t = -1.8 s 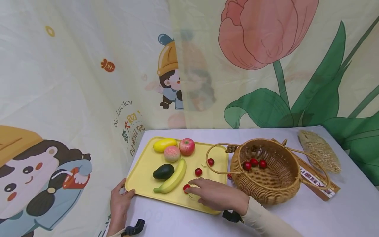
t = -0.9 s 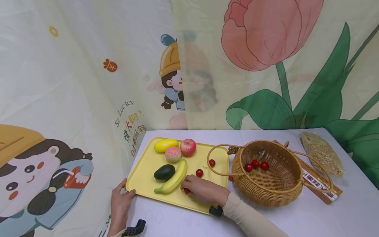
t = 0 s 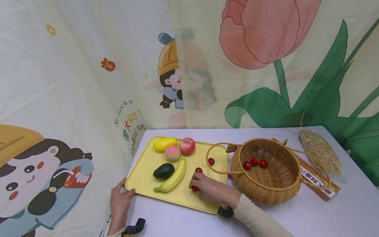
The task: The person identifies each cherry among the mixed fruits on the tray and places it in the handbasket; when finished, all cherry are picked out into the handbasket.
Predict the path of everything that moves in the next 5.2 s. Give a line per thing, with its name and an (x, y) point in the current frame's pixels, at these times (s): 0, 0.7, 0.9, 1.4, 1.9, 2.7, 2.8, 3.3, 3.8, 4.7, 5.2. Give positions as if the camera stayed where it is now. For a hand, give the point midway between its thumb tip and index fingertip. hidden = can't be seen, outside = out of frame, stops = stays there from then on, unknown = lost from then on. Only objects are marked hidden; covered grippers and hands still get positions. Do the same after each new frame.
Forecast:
red cherry with stem: (195, 188) (209, 196) (215, 199) (235, 198) (257, 197) (279, 178) (276, 174) (255, 155) (244, 147) hidden hidden
right hand: (192, 193) (207, 200) (213, 203) (233, 205) (254, 205) (276, 186) (273, 181) (254, 156) (244, 147) (239, 168) (238, 166)

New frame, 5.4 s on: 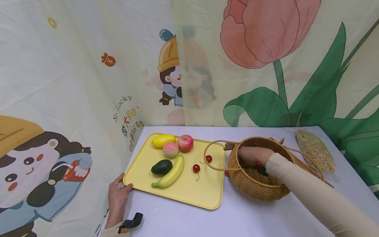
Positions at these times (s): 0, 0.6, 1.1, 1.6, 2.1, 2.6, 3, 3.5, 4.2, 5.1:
red cherry with stem: (196, 169) (196, 169) (196, 169) (196, 169) (196, 169) (196, 169) (194, 169) (192, 170) (195, 180) (217, 191)

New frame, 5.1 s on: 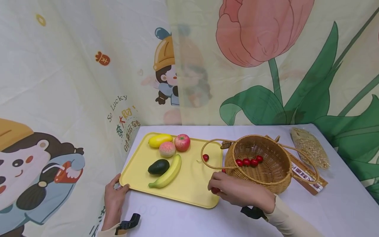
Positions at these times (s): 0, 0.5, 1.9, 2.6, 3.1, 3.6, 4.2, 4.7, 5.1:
red cherry with stem: (215, 190) (230, 191) (267, 166) (258, 154) (251, 154) hidden hidden hidden hidden
right hand: (212, 196) (227, 198) (263, 173) (255, 160) (247, 160) (241, 160) stops

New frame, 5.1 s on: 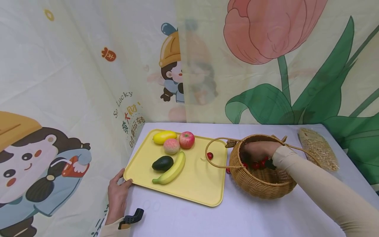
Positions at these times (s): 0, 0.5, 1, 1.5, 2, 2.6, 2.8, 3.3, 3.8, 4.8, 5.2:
red cherry with stem: (210, 155) (210, 155) (210, 155) (210, 155) hidden hidden hidden hidden hidden (231, 191) (247, 184)
right hand: (246, 161) (245, 155) (237, 163) (205, 182) (202, 161) (203, 162) (201, 166) (200, 172) (201, 181) (227, 197) (242, 190)

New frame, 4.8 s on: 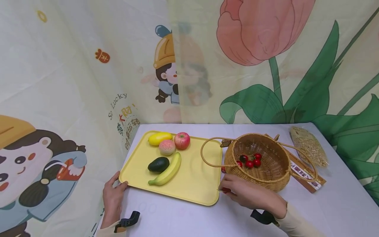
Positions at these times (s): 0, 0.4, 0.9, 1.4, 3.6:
red cherry with stem: (226, 189) (241, 182) (250, 156) (243, 146) hidden
right hand: (222, 196) (237, 188) (249, 160) (242, 148) unknown

